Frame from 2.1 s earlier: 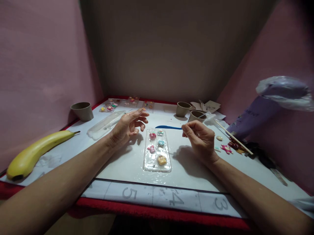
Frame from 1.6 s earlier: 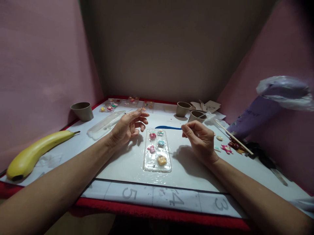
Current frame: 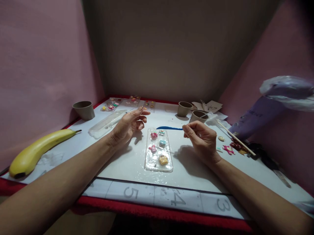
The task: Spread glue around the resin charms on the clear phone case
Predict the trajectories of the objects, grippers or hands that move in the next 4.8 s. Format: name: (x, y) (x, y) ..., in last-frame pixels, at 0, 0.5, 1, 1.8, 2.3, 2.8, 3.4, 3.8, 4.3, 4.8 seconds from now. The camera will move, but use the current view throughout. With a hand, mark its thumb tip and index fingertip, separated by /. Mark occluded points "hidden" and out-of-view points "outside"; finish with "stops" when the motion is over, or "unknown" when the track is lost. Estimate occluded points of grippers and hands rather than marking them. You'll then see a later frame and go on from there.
blue plastic spatula: (172, 129) (172, 129) (172, 129) (172, 129) (172, 129) (181, 120) (190, 112) (194, 103) (183, 119) (181, 123)
left hand: (145, 108)/(150, 114) (145, 107)/(149, 111) (144, 107)/(148, 113) (144, 111)/(148, 111) (141, 123)/(147, 111) (146, 114)/(148, 111) (151, 114)/(151, 115) (151, 113)/(150, 114) (152, 113)/(150, 114) (153, 115)/(151, 116)
right hand: (184, 127)/(185, 132) (183, 127)/(185, 132) (183, 127)/(185, 132) (184, 127)/(185, 133) (184, 127)/(185, 132) (191, 119)/(192, 125) (201, 112)/(200, 119) (204, 100)/(205, 109) (194, 117)/(195, 123) (190, 119)/(191, 126)

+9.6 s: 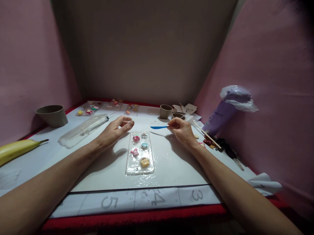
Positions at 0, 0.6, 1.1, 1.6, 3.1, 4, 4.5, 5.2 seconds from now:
blue plastic spatula: (161, 127) (160, 127) (158, 129) (158, 130) (159, 133) (163, 130) (161, 138) (168, 134)
right hand: (168, 126)/(168, 126) (168, 125)/(163, 125) (170, 128)/(161, 128) (169, 129)/(161, 131) (172, 133)/(162, 134) (174, 130)/(167, 132) (173, 137)/(165, 138) (180, 135)/(172, 135)

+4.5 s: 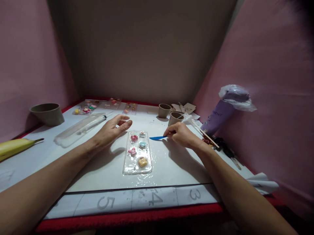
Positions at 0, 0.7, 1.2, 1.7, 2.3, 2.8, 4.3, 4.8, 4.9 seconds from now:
blue plastic spatula: (159, 138) (167, 134) (160, 141) (163, 134) (159, 144) (159, 154) (153, 124) (151, 128) (151, 128)
right hand: (171, 136)/(164, 137) (179, 134)/(170, 134) (175, 140)/(166, 141) (173, 135)/(167, 136) (171, 142)/(162, 144) (171, 148)/(163, 152) (163, 126)/(158, 126) (161, 128)/(156, 127) (160, 128)/(156, 128)

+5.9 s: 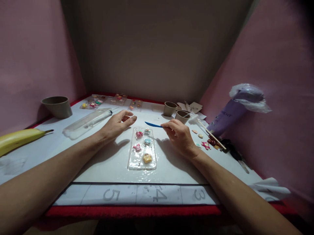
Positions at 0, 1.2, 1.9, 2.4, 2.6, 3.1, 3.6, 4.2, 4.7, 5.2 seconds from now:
blue plastic spatula: (156, 125) (155, 128) (154, 128) (154, 129) (154, 129) (151, 133) (151, 133) (153, 130) (155, 127) (156, 128)
right hand: (166, 126)/(161, 128) (165, 128)/(160, 129) (165, 128)/(160, 130) (165, 130)/(159, 131) (165, 130)/(159, 131) (163, 133)/(157, 135) (162, 133)/(157, 135) (164, 130)/(159, 131) stops

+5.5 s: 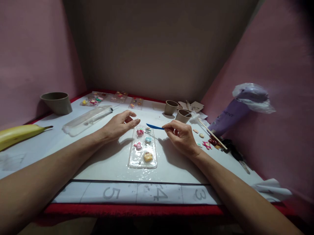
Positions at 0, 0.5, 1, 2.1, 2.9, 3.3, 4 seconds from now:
left hand: (141, 119)/(136, 117) (141, 120)/(136, 117) (141, 121)/(136, 118) (141, 121)/(137, 118) (141, 122)/(137, 123) (142, 124)/(137, 127) (142, 126)/(138, 128)

